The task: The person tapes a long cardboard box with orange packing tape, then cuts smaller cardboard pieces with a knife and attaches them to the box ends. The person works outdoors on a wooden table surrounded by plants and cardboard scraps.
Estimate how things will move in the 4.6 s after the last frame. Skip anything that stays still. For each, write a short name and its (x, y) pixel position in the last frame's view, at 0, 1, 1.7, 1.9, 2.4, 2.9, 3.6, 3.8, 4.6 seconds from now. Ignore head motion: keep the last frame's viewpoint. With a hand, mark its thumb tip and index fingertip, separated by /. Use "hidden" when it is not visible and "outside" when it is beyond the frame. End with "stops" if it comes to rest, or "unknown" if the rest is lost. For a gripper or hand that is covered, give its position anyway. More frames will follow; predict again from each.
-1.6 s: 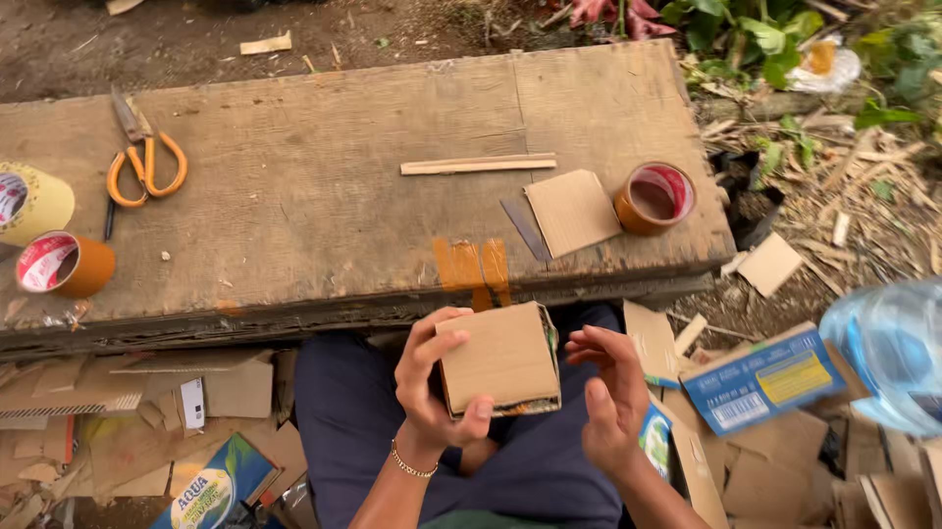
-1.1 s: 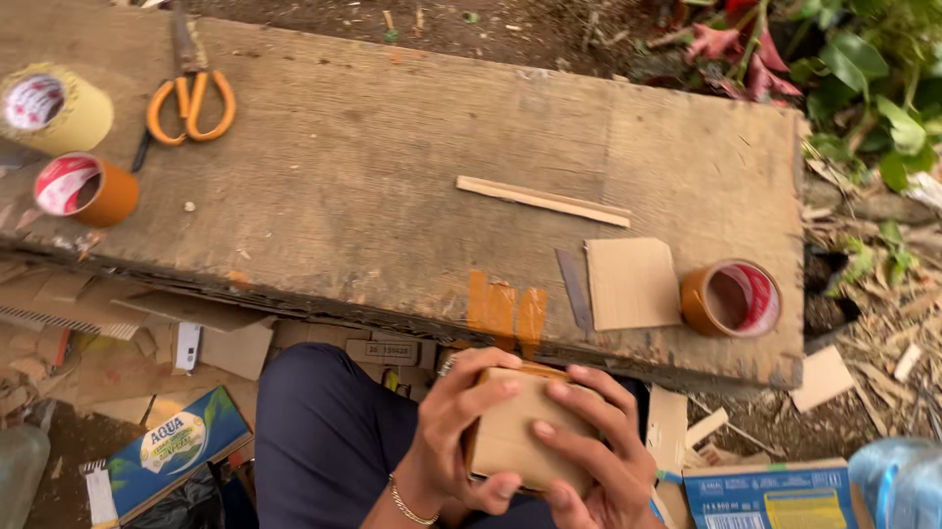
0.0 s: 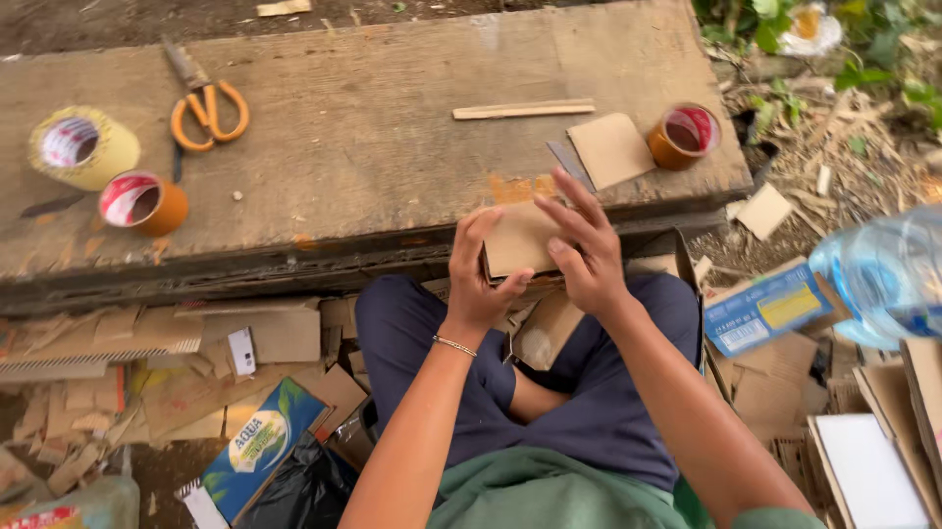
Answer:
long cardboard box with orange tape stripes: (524, 242) (578, 211) (555, 251) (611, 214) (731, 239) (797, 318) (637, 319) (597, 271) (565, 198)
flat cardboard scrap with red edge: hidden hidden hidden (491, 280) (519, 288) (508, 280) (356, 326) (356, 339) (356, 339)
left hand: (538, 273)/(500, 214) (556, 304)/(523, 208) (507, 353)/(478, 261) (491, 331)/(479, 288) (523, 301)/(481, 283) (475, 278)/(464, 266) (368, 389)/(362, 366) (485, 335)/(479, 300) (546, 315)/(482, 209)
right hand: (560, 251)/(542, 209) (577, 298)/(558, 234) (567, 314)/(552, 247) (623, 305)/(625, 228) (748, 316)/(811, 225) (788, 375)/(886, 295) (610, 365)/(608, 290) (589, 333)/(594, 265) (568, 297)/(543, 228)

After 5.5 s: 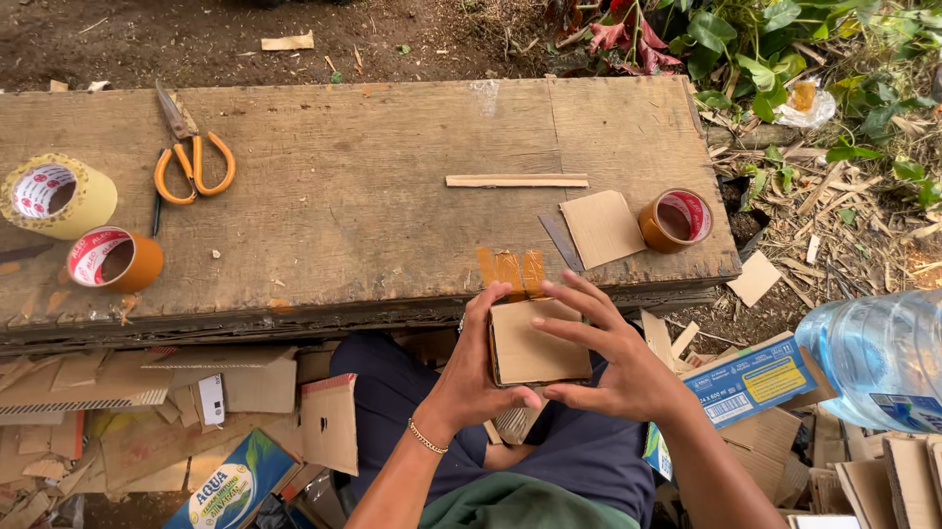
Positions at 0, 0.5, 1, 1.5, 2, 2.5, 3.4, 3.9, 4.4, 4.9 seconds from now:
orange packing tape roll: (676, 220) (676, 220) (677, 213) (656, 321) (624, 374) (621, 356) (601, 385) (610, 493) (570, 475) (561, 453)
left hand: (541, 410)/(498, 283) (543, 408)/(505, 295) (545, 414)/(506, 294) (537, 433)/(479, 293) (649, 439)/(613, 315) (644, 433)/(607, 336) (554, 303)/(549, 298) (580, 334)/(579, 334) (574, 310)/(588, 257) (550, 288)/(557, 236)
right hand: (548, 396)/(532, 324) (574, 392)/(566, 317) (661, 234)/(667, 217) (663, 341)/(672, 306) (598, 430)/(628, 356) (599, 426)/(619, 350) (620, 450)/(623, 426) (611, 478)/(587, 465) (566, 507)/(554, 434) (555, 493)/(558, 439)

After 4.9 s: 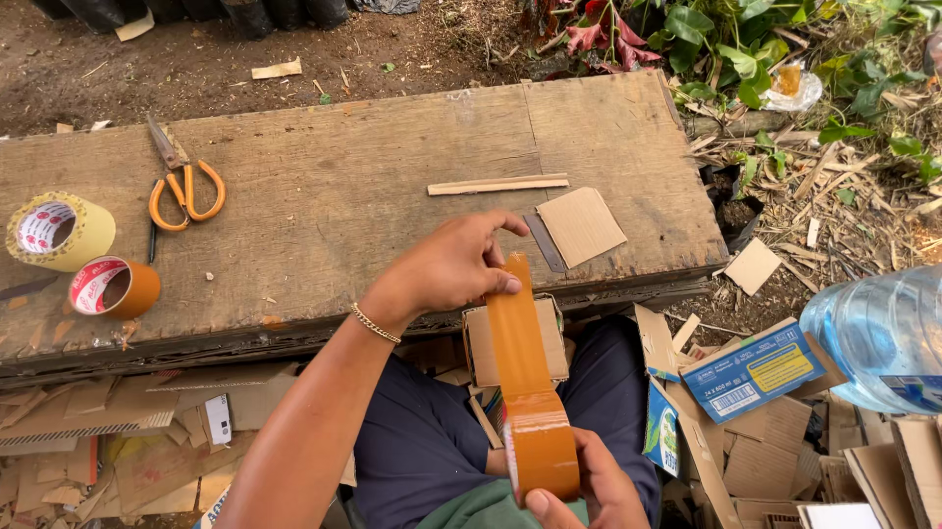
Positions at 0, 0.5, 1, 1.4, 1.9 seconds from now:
orange packing tape roll: (540, 448) (542, 434) stops
left hand: (516, 287)/(522, 236) (510, 287)/(514, 247) (510, 290)/(512, 248) (508, 292)/(511, 252) (508, 291)/(511, 257)
right hand: (535, 487)/(539, 434) (541, 447)/(539, 412) (537, 439)/(536, 412) stops

